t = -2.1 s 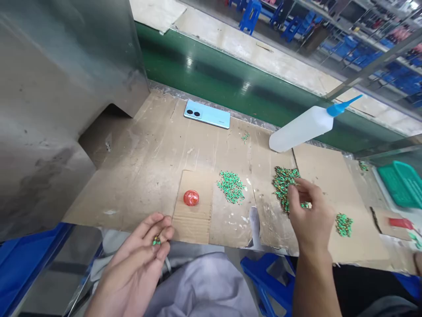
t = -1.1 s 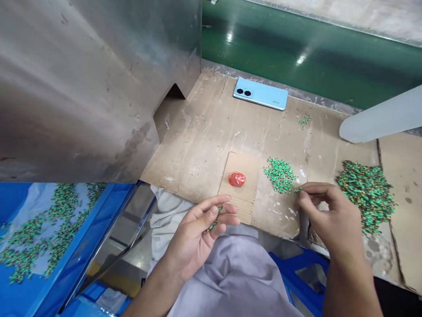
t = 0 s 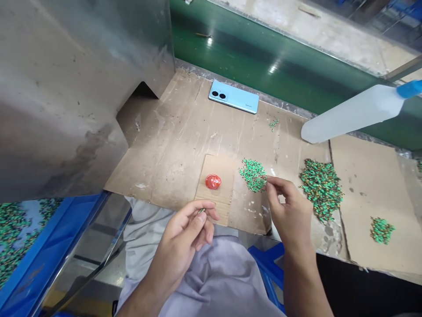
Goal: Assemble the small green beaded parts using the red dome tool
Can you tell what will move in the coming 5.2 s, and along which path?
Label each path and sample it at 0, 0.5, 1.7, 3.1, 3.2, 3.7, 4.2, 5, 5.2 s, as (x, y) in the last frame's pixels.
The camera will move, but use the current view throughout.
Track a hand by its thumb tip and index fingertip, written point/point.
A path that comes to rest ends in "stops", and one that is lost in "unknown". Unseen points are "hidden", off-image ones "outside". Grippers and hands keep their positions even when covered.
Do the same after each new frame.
green beaded part: (202, 210) hidden hidden (186, 206) (185, 204) (182, 206) (188, 221) (202, 220) (206, 230)
green beaded part: hidden hidden (192, 228) hidden hidden hidden (172, 235) (184, 231) (184, 233)
tiny green bead pin: (264, 178) (265, 183) hidden (220, 184) (220, 183) (220, 184) (234, 201) (237, 203) (224, 224)
left hand: (210, 211)/(213, 209) (213, 215)/(216, 220) (212, 216)/(212, 226) (191, 205)/(192, 204) (190, 204)/(191, 201) (189, 206)/(190, 203) (193, 218)/(198, 221) (208, 219)/(206, 222) (214, 231)/(210, 231)
right hand: (268, 186)/(266, 182) (269, 185)/(267, 182) (219, 220)/(213, 221) (224, 185)/(223, 191) (224, 185)/(223, 191) (224, 185)/(223, 190) (238, 202)/(236, 205) (240, 204)/(238, 209) (229, 223)/(226, 228)

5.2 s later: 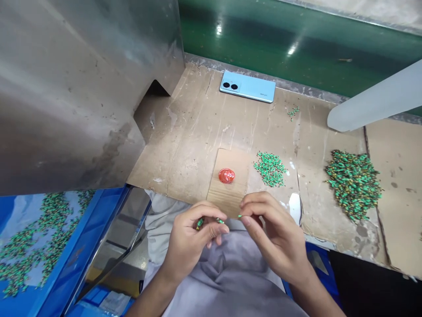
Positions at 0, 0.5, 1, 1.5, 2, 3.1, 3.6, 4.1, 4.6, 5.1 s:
green beaded part: (221, 222) (222, 223) (226, 225) (227, 227) (223, 226) (225, 235) (226, 233) (224, 237) (221, 234) (225, 233)
green beaded part: (200, 224) (198, 227) (199, 230) (199, 234) (200, 227) (200, 236) (199, 242) stops
left hand: (229, 224)/(225, 224) (225, 223)/(222, 215) (226, 226)/(227, 221) (226, 225)/(232, 227) (223, 223)/(220, 227) (236, 244)/(222, 232) (221, 235)/(229, 230) (220, 237)/(225, 240) (221, 237)/(218, 236) (223, 238)/(226, 225)
right hand: (244, 217)/(242, 221) (235, 218)/(235, 224) (231, 224)/(231, 232) (232, 223)/(230, 230) (231, 231)/(224, 228) (233, 243)/(225, 240) (239, 238)/(231, 241) (234, 243)/(230, 251) (232, 242)/(224, 250) (235, 243)/(227, 246)

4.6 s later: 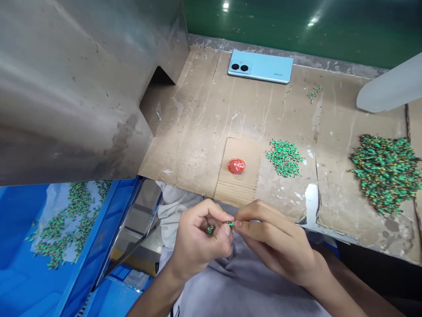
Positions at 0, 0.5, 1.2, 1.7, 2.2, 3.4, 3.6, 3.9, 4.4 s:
green beaded part: (231, 224) (234, 223) (235, 231) (239, 224) outside hidden hidden hidden hidden
green beaded part: (210, 230) (209, 232) (206, 230) (213, 221) (209, 198) (226, 206) (223, 203) (218, 201) (228, 201)
left hand: (231, 226)/(228, 225) (232, 228)/(236, 215) (240, 237)/(215, 236) (235, 221)/(212, 217) (216, 199)/(205, 192) (236, 209)/(233, 208) (235, 204)/(229, 203) (232, 201)/(225, 202) (224, 201)/(224, 201)
right hand: (242, 231)/(234, 239) (245, 232)/(237, 235) (240, 238)/(236, 239) (252, 234)/(241, 230) (406, 158)/(394, 152) (244, 207)/(243, 203) (244, 211)/(232, 207) (238, 214)/(224, 211) (234, 207)/(227, 210)

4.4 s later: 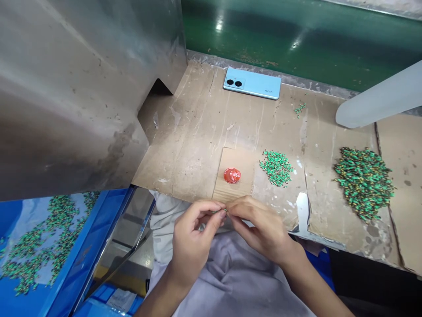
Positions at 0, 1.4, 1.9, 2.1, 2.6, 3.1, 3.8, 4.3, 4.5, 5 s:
green beaded part: (225, 211) hidden hidden hidden hidden hidden (245, 221) (241, 224) (235, 220) (242, 228)
tiny green bead pin: hidden (240, 177) (239, 178) (241, 178) (255, 196) (255, 204) (256, 220) (248, 226) (250, 224) hidden
left hand: (222, 212)/(221, 212) (218, 208)/(222, 206) (218, 208)/(222, 206) (219, 208)/(227, 203) (228, 224)/(241, 218) (236, 216)/(246, 211) (243, 220)/(249, 221) (244, 231)/(246, 222) (237, 224)/(236, 212) (242, 228)/(246, 222)
right hand: (231, 218)/(225, 222) (245, 178)/(242, 181) (244, 178)/(242, 182) (244, 178)/(242, 181) (259, 196)/(259, 201) (253, 212)/(252, 216) (260, 220)/(260, 226) (249, 228)/(252, 234) (252, 226)/(254, 232) (246, 224)/(249, 234)

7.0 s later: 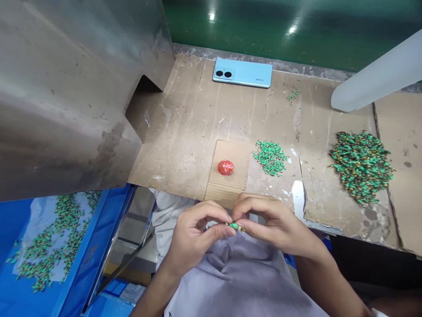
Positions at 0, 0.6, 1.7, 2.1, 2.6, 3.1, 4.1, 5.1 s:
green beaded part: (235, 226) (237, 227) (245, 239) (242, 235) (237, 233) (234, 226) (229, 221) (230, 228)
left hand: (243, 231)/(233, 227) (244, 232)/(235, 225) (249, 244)/(243, 245) (242, 237)/(240, 242) (246, 243)/(236, 232) (231, 228)/(239, 224) (222, 221)/(229, 224) (229, 233)/(214, 236)
right hand: (234, 222)/(234, 228) (236, 222)/(239, 229) (244, 234)/(244, 242) (249, 249)/(238, 235) (241, 237)/(236, 235) (241, 228)/(236, 233) (234, 226)/(232, 229) (233, 237)/(232, 234)

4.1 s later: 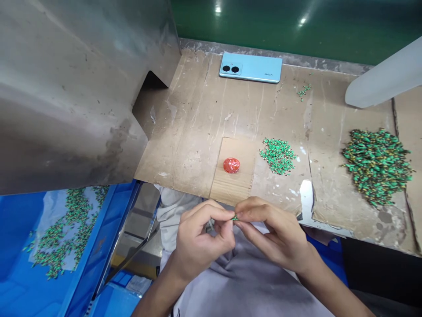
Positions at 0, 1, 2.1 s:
left hand: (228, 218)/(235, 222) (235, 231)/(220, 233) (63, 212)/(56, 217)
right hand: (240, 224)/(238, 227) (239, 235)/(238, 232) unknown

